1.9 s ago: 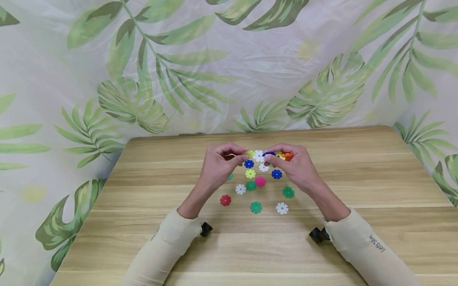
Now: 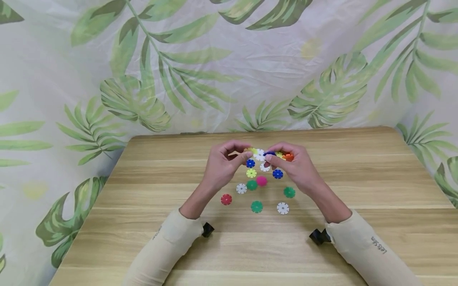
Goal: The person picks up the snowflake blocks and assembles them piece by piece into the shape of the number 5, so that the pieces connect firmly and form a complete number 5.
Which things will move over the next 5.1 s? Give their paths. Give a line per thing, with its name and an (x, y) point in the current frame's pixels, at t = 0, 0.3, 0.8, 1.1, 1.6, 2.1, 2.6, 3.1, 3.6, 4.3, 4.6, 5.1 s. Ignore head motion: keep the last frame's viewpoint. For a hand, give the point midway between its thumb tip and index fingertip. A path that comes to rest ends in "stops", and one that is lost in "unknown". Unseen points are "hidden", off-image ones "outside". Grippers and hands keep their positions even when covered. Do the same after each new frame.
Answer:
multicolored snowflake block assembly: (270, 155) (270, 154) (261, 160) (260, 164) (263, 172) (267, 168) (269, 166) stops
left hand: (244, 151) (241, 149) (239, 147) (242, 150) (247, 155) (242, 155) (229, 174) (221, 193) (222, 198) stops

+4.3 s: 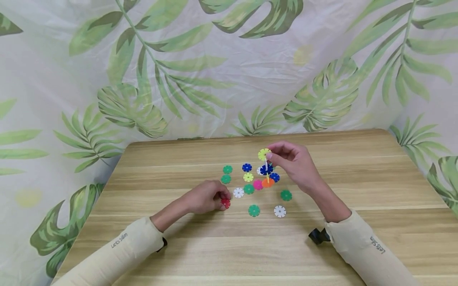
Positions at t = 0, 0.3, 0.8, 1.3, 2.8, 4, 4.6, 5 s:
red snowflake block: (225, 203) (226, 205) (227, 202) (236, 174) (253, 155) stops
left hand: (219, 204) (220, 204) (219, 202) (228, 176) (243, 158) stops

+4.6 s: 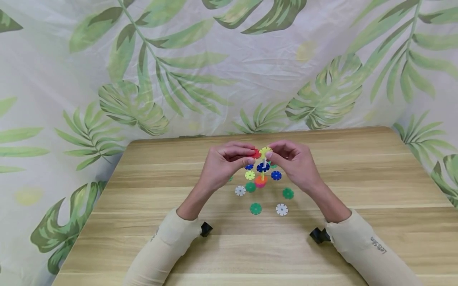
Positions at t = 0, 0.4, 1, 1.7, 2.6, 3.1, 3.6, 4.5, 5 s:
multicolored snowflake block assembly: (263, 167) (264, 167) (264, 169) (265, 171) (267, 165) (268, 169) (273, 171) (276, 169) (276, 168)
red snowflake block: (256, 154) (256, 154) (255, 157) (256, 158) (260, 155) (260, 156) (262, 155) (264, 154) (265, 153)
left hand: (245, 157) (247, 158) (245, 161) (247, 161) (246, 157) (247, 156) (247, 157) (240, 156) (226, 170)

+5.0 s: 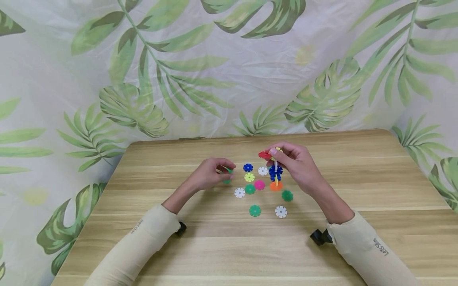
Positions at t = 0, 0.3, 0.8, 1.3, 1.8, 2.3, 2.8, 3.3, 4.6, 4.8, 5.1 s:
green snowflake block: (228, 180) (228, 180) (228, 180) (231, 171) (244, 154) (249, 154) (250, 155) (252, 157) stops
left hand: (226, 172) (221, 177) (222, 179) (225, 168) (235, 152) (238, 152) (240, 155) (240, 159) (243, 158) stops

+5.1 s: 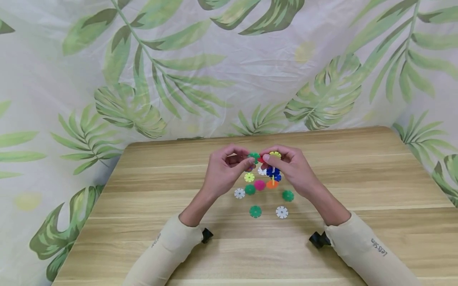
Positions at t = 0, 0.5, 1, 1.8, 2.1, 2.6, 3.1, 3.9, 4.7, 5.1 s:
green snowflake block: (229, 170) (229, 170) (229, 170) (229, 170) (229, 170) (229, 169) (232, 168) (241, 152) (250, 157) (254, 159)
left hand: (244, 159) (245, 161) (245, 161) (231, 156) (224, 160) (222, 166) (225, 168) (233, 154) (240, 160) (242, 163)

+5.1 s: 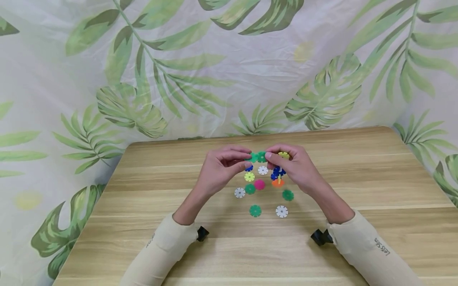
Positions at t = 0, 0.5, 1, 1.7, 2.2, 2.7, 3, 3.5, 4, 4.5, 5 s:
multicolored snowflake block assembly: (279, 171) (278, 171) (277, 171) (278, 172) (277, 175) (282, 173) (287, 172) stops
green snowflake block: (262, 157) (261, 158) (261, 157) (260, 157) (263, 161) (268, 165) (271, 165) stops
green snowflake block: (253, 157) (254, 159) (254, 158) (255, 158) (256, 161) (257, 159) (261, 159) stops
left hand: (242, 161) (242, 162) (242, 162) (243, 162) (244, 163) (243, 160) (243, 165) (239, 177) (234, 187) stops

